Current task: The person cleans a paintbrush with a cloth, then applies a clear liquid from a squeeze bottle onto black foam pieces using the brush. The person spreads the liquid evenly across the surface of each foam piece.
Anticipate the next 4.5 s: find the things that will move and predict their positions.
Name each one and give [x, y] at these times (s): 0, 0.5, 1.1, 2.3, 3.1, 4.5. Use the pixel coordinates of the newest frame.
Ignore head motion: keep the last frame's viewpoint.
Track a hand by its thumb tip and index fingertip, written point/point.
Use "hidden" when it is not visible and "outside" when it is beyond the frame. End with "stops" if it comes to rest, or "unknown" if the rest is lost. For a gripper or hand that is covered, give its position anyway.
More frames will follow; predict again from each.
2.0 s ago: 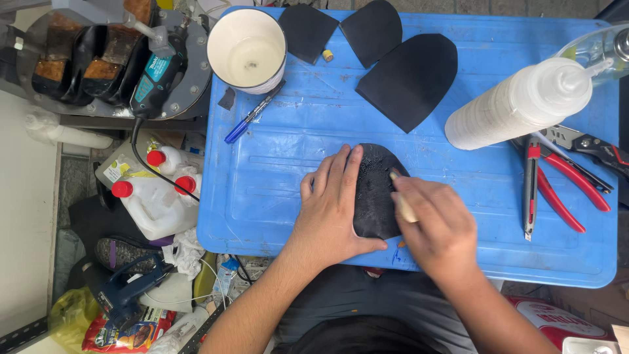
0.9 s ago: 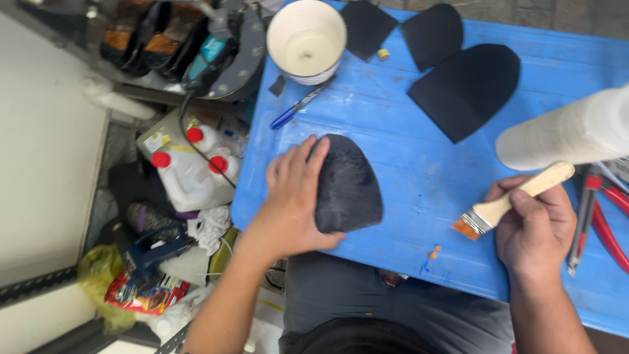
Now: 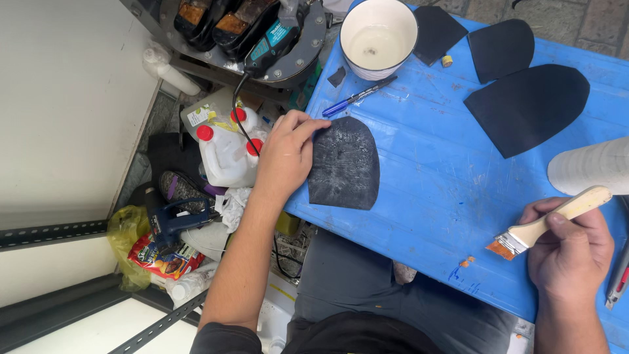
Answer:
wooden-handled paintbrush: [544, 225] [547, 222] [565, 227] [573, 216] [624, 180] outside
large black foam sole piece: [344, 164] [347, 162] [342, 145] [324, 153] stops
large black foam sole piece: [528, 108] [528, 108] [528, 108] [451, 188] [460, 180] [478, 176]
white squeeze bottle: [594, 167] [594, 167] [594, 167] [594, 167] [617, 128] outside
left hand: [310, 139]/[325, 125] [311, 138]/[322, 118] [385, 180]/[345, 110] [448, 229]/[439, 192] [451, 211]/[459, 184] [484, 220]/[465, 181]
right hand: [555, 226]/[543, 222] [557, 220]/[544, 217] [575, 222]/[564, 216] outside/[558, 147] outside/[618, 136] outside

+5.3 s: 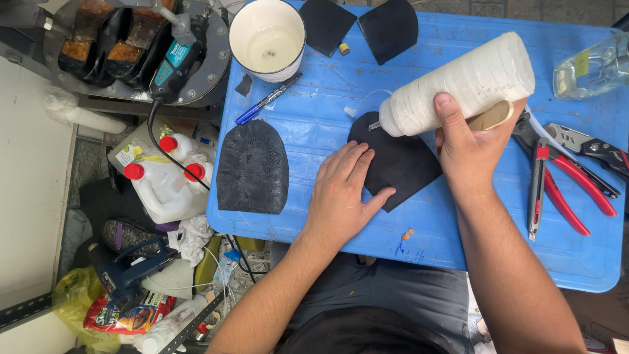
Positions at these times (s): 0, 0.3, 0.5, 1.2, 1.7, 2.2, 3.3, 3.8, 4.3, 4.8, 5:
wooden-handled paintbrush: [486, 120] [504, 122] [516, 128] [556, 180] [548, 193] [502, 186] [506, 149] [463, 133] [417, 131] [425, 129] [444, 122]
large black foam sole piece: [393, 162] [393, 163] [394, 163] [392, 164] [393, 163] [393, 165] [391, 188] stops
white squeeze bottle: [457, 87] [475, 88] [487, 94] [530, 139] [527, 155] [501, 142] [502, 56] stops
left hand: [392, 192]/[369, 151] [391, 193]/[369, 152] [392, 193]/[370, 152] [391, 194]/[369, 154] [377, 182]/[370, 155] [381, 185]/[367, 153] [381, 196]/[372, 150] stops
right hand: [442, 96]/[491, 79] [460, 99]/[514, 79] [472, 104]/[532, 83] [516, 148]/[576, 131] [528, 156]/[525, 158] [557, 135]/[507, 128] [540, 120]/[512, 129] [429, 150]/[461, 118] [400, 140]/[412, 133] [407, 132]/[418, 123] [418, 128]/[431, 122]

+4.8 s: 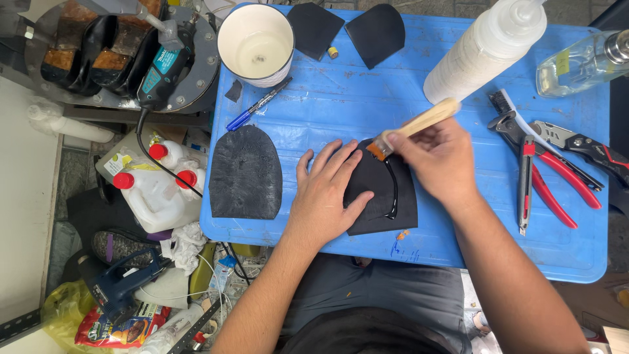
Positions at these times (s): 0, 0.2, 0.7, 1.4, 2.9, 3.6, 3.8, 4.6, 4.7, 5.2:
wooden-handled paintbrush: [413, 128] [432, 121] [439, 142] [456, 158] [460, 167] [434, 179] [447, 186] [454, 193] [472, 193] [457, 184]
large black foam sole piece: [379, 189] [381, 189] [384, 194] [391, 198] [385, 202] [391, 209] [390, 213] [394, 218] stops
left hand: [370, 197]/[356, 154] [370, 198]/[356, 155] [374, 204]/[353, 162] [386, 202]/[361, 172] [383, 206]/[358, 151] [393, 212]/[346, 158] [396, 213]/[345, 159] [401, 212]/[343, 156] stops
right hand: [395, 131]/[406, 122] [406, 127]/[419, 120] [415, 144]/[428, 137] [428, 157]/[441, 150] [434, 166]/[448, 159] [423, 177]/[430, 171] [435, 181]/[444, 175] [440, 191]/[449, 186] [456, 186]/[465, 184] [446, 179]/[453, 176]

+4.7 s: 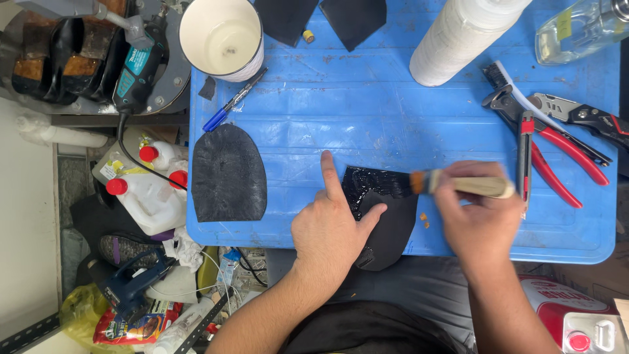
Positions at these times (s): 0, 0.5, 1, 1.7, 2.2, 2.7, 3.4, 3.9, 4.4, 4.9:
wooden-handled paintbrush: [460, 184] [444, 175] [427, 177] [480, 179] [420, 196] [439, 198] [398, 193] [458, 166] [405, 165] [494, 152]
large black foam sole piece: [377, 216] [380, 216] [381, 217] [384, 210] [385, 211] [388, 209] [381, 205] [385, 206] [385, 206] [377, 201]
left hand: [384, 210]/[319, 154] [386, 207]/[317, 151] [383, 210]/[317, 148] [381, 210]/[319, 156] [383, 222]/[320, 156] [380, 219]/[335, 145] [385, 215]/[331, 151] [381, 219]/[333, 151] [382, 218]/[326, 149] [373, 210]/[314, 150]
right hand: [444, 177]/[452, 175] [433, 170]/[439, 167] [403, 165]/[412, 164] [445, 171]/[457, 170] [411, 189]/[422, 185] [426, 189]/[439, 185] [399, 184]/[406, 177] [427, 159]/[437, 154] [388, 163]/[395, 159] [510, 132]/[491, 144]

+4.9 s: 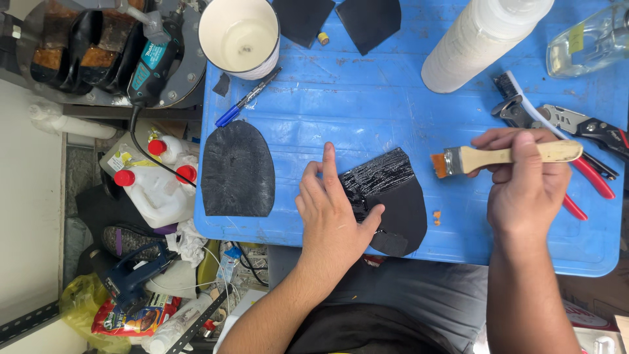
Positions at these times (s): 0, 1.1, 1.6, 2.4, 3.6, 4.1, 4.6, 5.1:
wooden-handled paintbrush: [504, 157] [435, 126] [379, 136] [396, 135] [381, 160] [394, 130] [360, 147] [404, 113]
large black foam sole piece: [384, 202] [345, 156] stops
left hand: [380, 210]/[324, 148] [302, 161]/[294, 127] [294, 190]/[292, 161] [304, 197]/[302, 172] [305, 201]/[309, 181] stops
right hand: [522, 137]/[501, 149] [486, 68]/[436, 73] [372, 136]/[379, 123] [375, 143]/[381, 135] [367, 165]/[373, 154] [373, 131]/[382, 126] [353, 143]/[363, 136] [378, 108]/[387, 105]

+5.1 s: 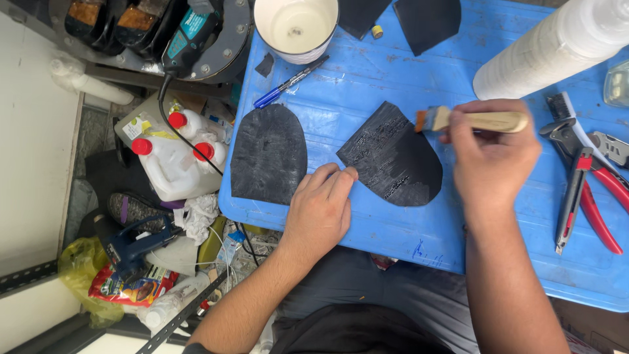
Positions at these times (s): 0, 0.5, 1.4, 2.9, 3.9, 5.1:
wooden-handled paintbrush: [470, 121] [530, 158] [535, 130] [547, 182] [501, 147] [470, 127]
large black foam sole piece: [391, 157] [387, 156] [382, 158] [387, 158] [393, 157] [404, 159]
white squeeze bottle: [550, 49] [550, 49] [541, 69] [520, 141] [522, 79] [572, 53]
left hand: [344, 195]/[353, 172] [338, 196]/[344, 180] [347, 193]/[343, 184] [346, 191]/[345, 188] [381, 179]/[390, 160] [397, 169]/[385, 108]
right hand: [442, 112]/[453, 110] [547, 137]/[549, 131] [554, 84]/[519, 77] [487, 166]/[503, 153] [561, 83]/[486, 88] [461, 130]/[471, 113]

